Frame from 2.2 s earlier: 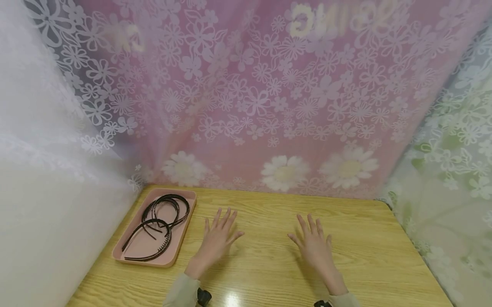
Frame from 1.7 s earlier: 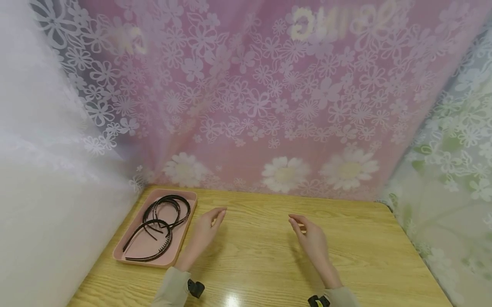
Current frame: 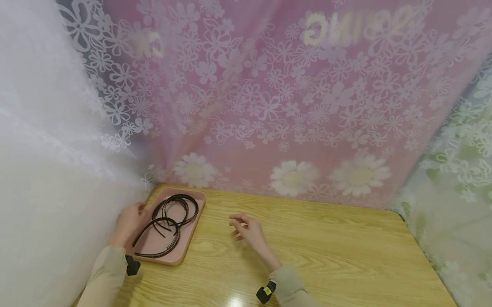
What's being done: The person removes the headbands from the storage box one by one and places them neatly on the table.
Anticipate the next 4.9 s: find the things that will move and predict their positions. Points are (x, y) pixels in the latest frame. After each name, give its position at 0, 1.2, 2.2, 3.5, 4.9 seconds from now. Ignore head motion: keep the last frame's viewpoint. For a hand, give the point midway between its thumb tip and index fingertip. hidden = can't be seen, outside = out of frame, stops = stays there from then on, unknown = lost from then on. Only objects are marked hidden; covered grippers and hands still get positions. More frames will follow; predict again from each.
pink rectangular tray: (166, 225) (170, 226) (184, 228) (205, 230) (230, 232)
black toothed headband: (181, 210) (185, 211) (197, 212) (217, 214) (239, 217)
thin black toothed headband: (179, 212) (183, 213) (196, 215) (215, 217) (239, 219)
left hand: (152, 207) (156, 214) (168, 217) (188, 222) (211, 224)
right hand: (236, 219) (212, 227) (217, 229) (239, 229) (264, 232)

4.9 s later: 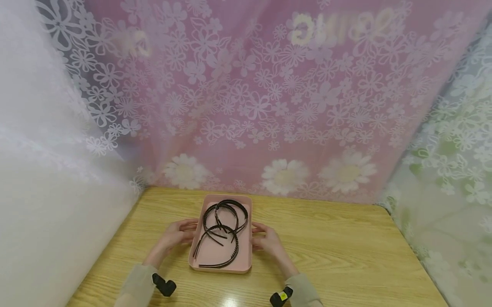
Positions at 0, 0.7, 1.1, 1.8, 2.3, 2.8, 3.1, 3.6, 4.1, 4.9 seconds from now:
pink rectangular tray: (222, 233) (231, 234) (235, 235) (245, 237) (253, 239) (259, 241) (262, 242) (265, 243) (265, 244) (266, 248)
black toothed headband: (231, 217) (239, 218) (243, 218) (251, 220) (258, 222) (264, 223) (268, 224) (269, 225) (270, 226) (271, 229)
thin black toothed headband: (231, 219) (238, 220) (242, 220) (250, 223) (258, 224) (263, 225) (267, 226) (268, 227) (269, 229) (270, 232)
left hand: (203, 226) (212, 226) (215, 226) (223, 229) (231, 231) (237, 232) (240, 233) (241, 234) (241, 236) (242, 239)
right hand: (256, 231) (265, 232) (269, 234) (277, 236) (286, 238) (292, 241) (295, 242) (297, 242) (298, 244) (299, 248)

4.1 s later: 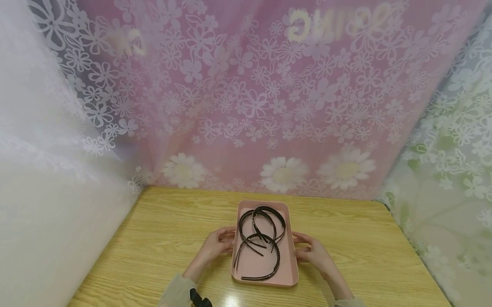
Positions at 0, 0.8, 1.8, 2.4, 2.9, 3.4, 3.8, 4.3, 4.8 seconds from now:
right hand: (298, 242) (299, 246) (298, 246) (298, 243) (299, 217) (284, 204) (279, 208) stops

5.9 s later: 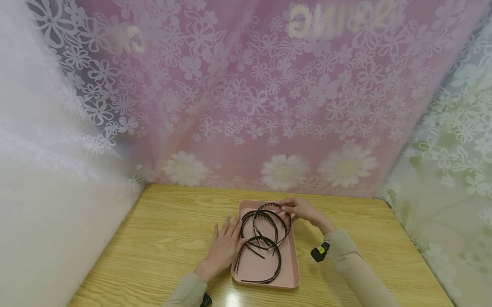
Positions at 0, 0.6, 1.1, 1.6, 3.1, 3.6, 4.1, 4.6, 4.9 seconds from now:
black toothed headband: (272, 223) (272, 216) (274, 211) (283, 209) (322, 213) (319, 216) (315, 216) (311, 217) (310, 218)
right hand: (284, 205) (286, 199) (288, 192) (298, 189) (334, 194) (328, 195) (322, 195) (320, 201) (320, 202)

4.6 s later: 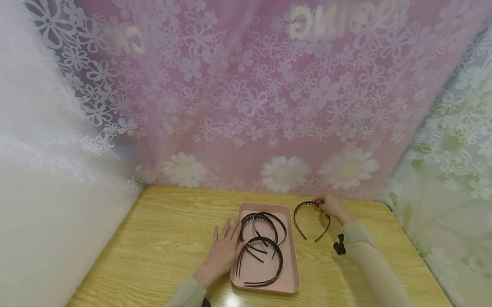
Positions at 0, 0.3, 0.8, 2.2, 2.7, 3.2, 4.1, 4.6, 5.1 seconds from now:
right hand: (321, 203) (321, 204) (319, 205) (311, 198) (299, 200) (284, 204) (275, 213) (277, 215) (277, 210)

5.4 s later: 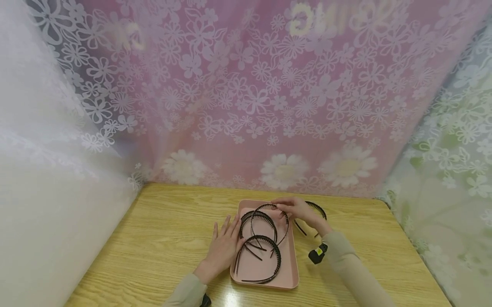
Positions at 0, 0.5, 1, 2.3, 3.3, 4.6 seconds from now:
thin black toothed headband: (270, 225) (272, 226) (273, 227) (283, 214) (311, 207) (348, 222)
right hand: (280, 204) (285, 205) (286, 207) (299, 194) (327, 190) (361, 202)

